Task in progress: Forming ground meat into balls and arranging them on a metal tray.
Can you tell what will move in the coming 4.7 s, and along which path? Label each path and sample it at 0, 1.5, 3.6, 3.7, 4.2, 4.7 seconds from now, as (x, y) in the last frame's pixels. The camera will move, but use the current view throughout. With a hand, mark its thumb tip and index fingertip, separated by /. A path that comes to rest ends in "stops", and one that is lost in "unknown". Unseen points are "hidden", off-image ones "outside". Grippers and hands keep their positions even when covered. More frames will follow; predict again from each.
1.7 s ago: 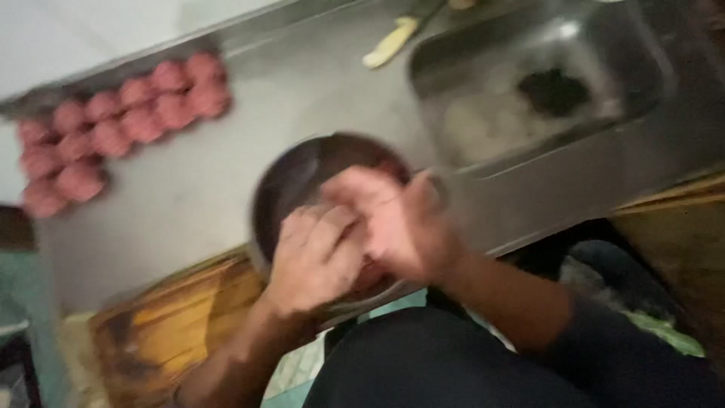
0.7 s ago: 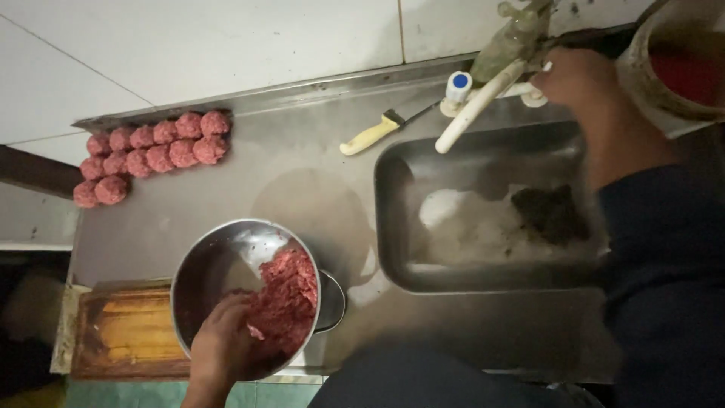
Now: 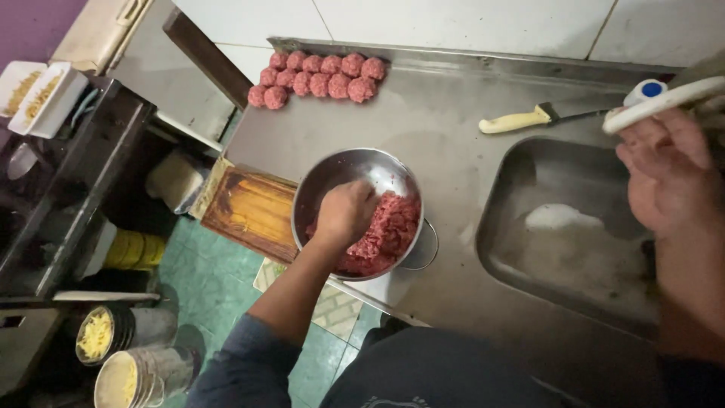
left hand: (376, 197)/(368, 196) (677, 213)/(655, 214) (467, 274)/(478, 260) (418, 242)/(429, 228) (407, 201)/(408, 206) (382, 226)/(391, 213)
right hand: (629, 150)/(629, 126) (682, 212)/(627, 192) (638, 263)/(646, 283) (603, 269)/(613, 292) (417, 221)/(429, 220) (418, 217)/(435, 215)

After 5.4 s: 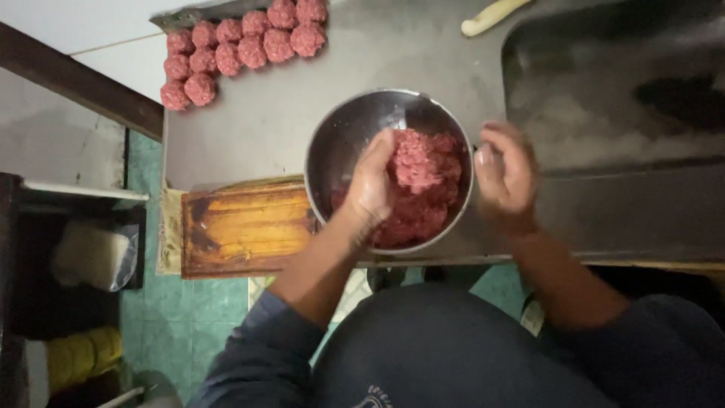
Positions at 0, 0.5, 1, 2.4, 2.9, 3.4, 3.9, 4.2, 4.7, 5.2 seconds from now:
raw meatball: (417, 162) (435, 176) (425, 173) (481, 168) (466, 177) (451, 169) (443, 167) (428, 180) (403, 159) (252, 107)
left hand: (396, 136)/(414, 139) (442, 168)/(441, 142) (423, 148)/(435, 127) (412, 175)/(414, 173) (418, 153)/(416, 142) (440, 155)/(445, 144) (427, 162)/(439, 149) (442, 193)/(439, 165) (355, 153)/(377, 132) (254, 107)/(247, 96)
right hand: (479, 157)/(480, 133) (466, 124)/(410, 123) (468, 127)/(405, 134) (528, 121)/(477, 130) (493, 130)/(450, 139) (483, 139)/(445, 150) (477, 130)/(429, 143) (460, 129)/(423, 155) (455, 125)/(402, 130) (414, 170)/(423, 164)

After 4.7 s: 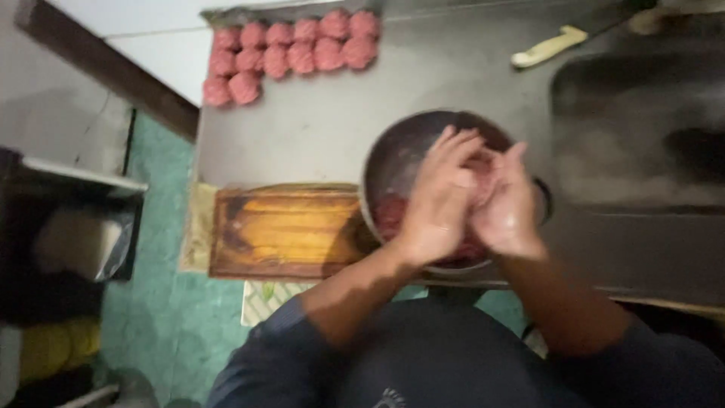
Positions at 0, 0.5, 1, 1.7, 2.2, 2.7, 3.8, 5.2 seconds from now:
raw meatball: (479, 180) (305, 107) (279, 83) stops
raw meatball: hidden hidden hidden hidden (500, 182) (479, 183) (546, 191) (526, 197)
left hand: (446, 170)/(462, 151) (312, 108)/(306, 96) (231, 43)/(229, 40) (507, 184)/(485, 169) (495, 188)/(500, 177) (470, 200)/(487, 183) (481, 197)/(488, 163) (532, 180)/(529, 174)
right hand: (540, 153)/(481, 152) (471, 190)/(480, 186) (498, 217)/(509, 208) (492, 221)/(498, 222) (489, 220)/(496, 217) (508, 204)/(509, 204) (592, 154)/(548, 158) (557, 157)/(507, 160)

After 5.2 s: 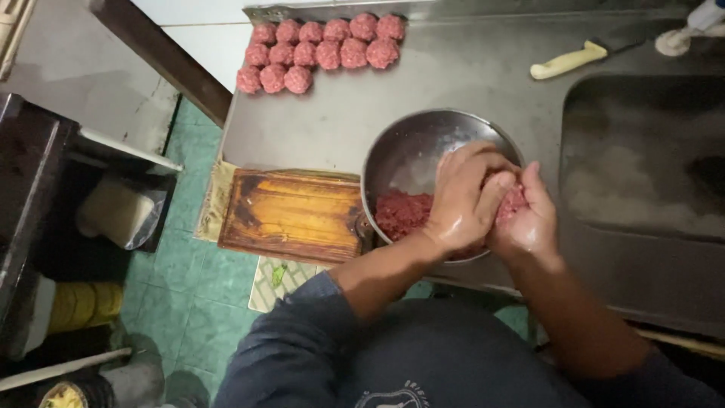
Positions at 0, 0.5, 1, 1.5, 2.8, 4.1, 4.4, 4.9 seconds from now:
raw meatball: (509, 199) (517, 198) (510, 179) (489, 191) (323, 80) (330, 82) stops
left hand: (510, 180)/(510, 175) (521, 211)/(525, 178) (510, 190)/(519, 160) (490, 183)/(496, 158) (342, 80)/(330, 61) (500, 216)/(497, 177) (498, 226)/(501, 206) (485, 207)/(494, 195)
right hand: (545, 165)/(497, 164) (552, 174)/(497, 177) (551, 155)/(497, 155) (548, 172)/(479, 169) (491, 221)/(493, 217) (522, 188)/(529, 174) (527, 188)/(533, 173) (530, 183)/(539, 167)

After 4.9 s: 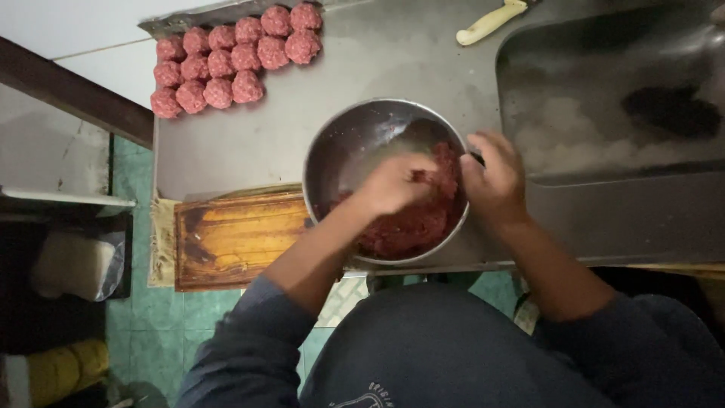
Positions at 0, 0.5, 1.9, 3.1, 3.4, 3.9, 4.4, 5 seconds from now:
raw meatball: (428, 177) (423, 176) (419, 175) (422, 181) (423, 178) (423, 165) (395, 168) (277, 78)
left hand: (430, 189)/(436, 175) (414, 162)/(416, 144) (415, 179)/(410, 152) (420, 163)/(427, 158) (428, 172)/(433, 141) (390, 166)/(396, 127) (375, 169)/(373, 138) (291, 78)/(280, 61)
right hand: (467, 156)/(473, 138) (444, 144)/(406, 149) (467, 125)/(414, 158) (450, 119)/(388, 133) (450, 120)/(401, 131) (461, 121)/(405, 127) (437, 123)/(390, 134) (448, 168)/(441, 170)

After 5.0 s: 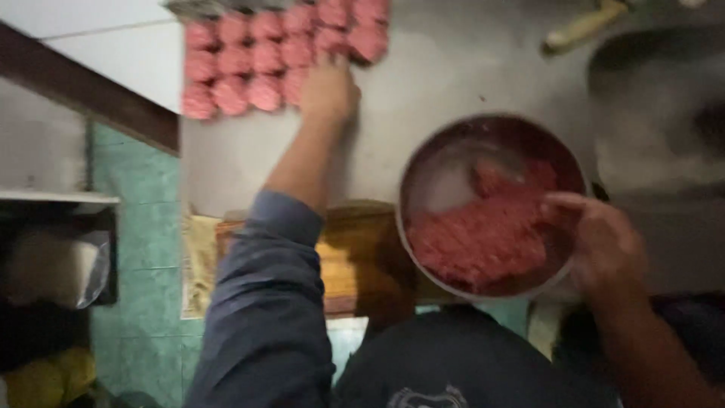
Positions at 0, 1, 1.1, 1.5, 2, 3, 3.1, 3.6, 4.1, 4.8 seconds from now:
steel mixing bowl: (494, 207) (480, 198) (477, 206) (473, 205) (505, 213) stops
raw meatball: hidden hidden hidden (534, 190) (568, 226) (557, 222) (557, 218) (580, 184) (603, 229) (579, 207)
left hand: (350, 82)/(338, 61) (552, 177)/(537, 173) (563, 196)/(550, 187) (548, 196)/(546, 198) (572, 183)/(574, 172) (612, 240)/(610, 206) (614, 241)/(609, 211) (579, 233)/(587, 220) (619, 252)/(603, 217) (592, 208)/(588, 169)
right hand: (590, 208)/(560, 203) (578, 183)/(574, 169) (575, 184)/(574, 169) (570, 180)/(569, 165) (616, 183)/(568, 153) (568, 168)/(520, 176) (570, 163)/(526, 180) (623, 155)/(561, 158) (651, 155)/(580, 193) (616, 156)/(562, 169)

